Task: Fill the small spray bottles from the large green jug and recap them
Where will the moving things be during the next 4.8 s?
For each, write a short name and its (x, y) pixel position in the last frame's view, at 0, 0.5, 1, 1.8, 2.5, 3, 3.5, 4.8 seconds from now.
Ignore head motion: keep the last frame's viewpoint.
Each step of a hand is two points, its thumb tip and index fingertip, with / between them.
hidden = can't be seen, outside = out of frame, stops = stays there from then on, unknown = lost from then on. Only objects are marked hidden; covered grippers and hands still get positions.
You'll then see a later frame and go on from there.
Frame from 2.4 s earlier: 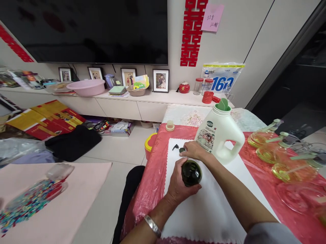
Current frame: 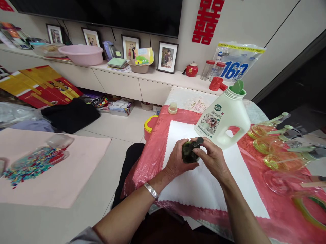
dark green bottle: (190, 152) (189, 152) (189, 151) (189, 152) (189, 151) (190, 152) (218, 153) (256, 158)
black pump cap with tube: (197, 143) (195, 142) (196, 142) (196, 144) (195, 142) (198, 142) (234, 143) (281, 153)
left hand: (198, 165)/(188, 141) (198, 165)/(188, 141) (198, 165)/(188, 141) (199, 165)/(188, 141) (198, 164)/(189, 142) (194, 161)/(185, 141) (197, 165)/(185, 139) (193, 158)/(187, 142)
right hand: (193, 147)/(191, 143) (193, 148)/(192, 143) (192, 148)/(197, 132) (193, 149)/(208, 126) (193, 149)/(205, 126) (188, 148)/(193, 140) (215, 148)/(218, 147) (264, 150)/(278, 152)

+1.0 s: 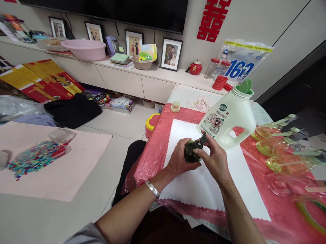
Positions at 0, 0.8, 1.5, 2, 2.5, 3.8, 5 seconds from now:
dark green bottle: (192, 151) (192, 152) (192, 151) (198, 152) (238, 155) (265, 161) (285, 165)
black pump cap with tube: (200, 142) (200, 144) (199, 142) (201, 142) (237, 144) (283, 156) (294, 156)
left hand: (201, 165)/(191, 140) (201, 165)/(191, 141) (201, 164)/(192, 141) (196, 160)/(188, 140) (199, 165)/(187, 138) (195, 157)/(190, 142) (192, 158)/(199, 151)
right hand: (195, 148)/(200, 131) (196, 148)/(212, 126) (196, 149)/(209, 126) (191, 148)/(196, 139) (219, 148)/(222, 147) (268, 152)/(282, 155) (207, 166)/(206, 159)

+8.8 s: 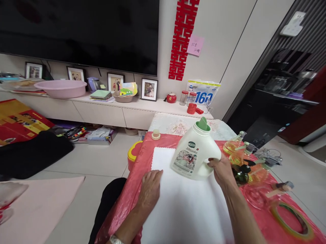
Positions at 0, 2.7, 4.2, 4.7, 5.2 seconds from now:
large pale green jug: (195, 152) (188, 163) stops
dark green bottle: (240, 175) (220, 192) hidden hidden hidden
black pump cap with tube: (248, 166) (231, 180) hidden hidden hidden
left hand: (154, 181)/(162, 172) (164, 187)/(162, 169) (153, 134)/(151, 131) (152, 133)/(151, 130) (139, 141)/(142, 138)
right hand: (207, 150)/(208, 156) (213, 195)/(233, 181) unknown

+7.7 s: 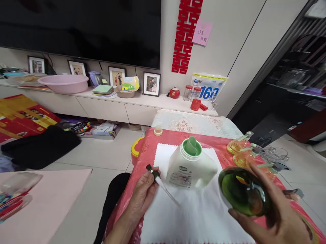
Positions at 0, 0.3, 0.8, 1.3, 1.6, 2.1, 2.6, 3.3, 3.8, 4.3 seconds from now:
dark green bottle: (243, 192) (234, 155) (222, 144) (221, 141) (222, 140) (224, 137) (226, 132) stops
black pump cap with tube: (154, 174) (157, 180) stops
left hand: (154, 174)/(156, 169) (158, 182)/(160, 176) stops
right hand: (235, 193)/(252, 162) (232, 162)/(236, 136) (230, 152)/(214, 133) (232, 147)/(210, 131) (232, 144)/(211, 132) (230, 140)/(211, 132) (233, 136)/(208, 133) (218, 138)/(201, 134) (219, 138)/(199, 135) (223, 140)/(203, 135)

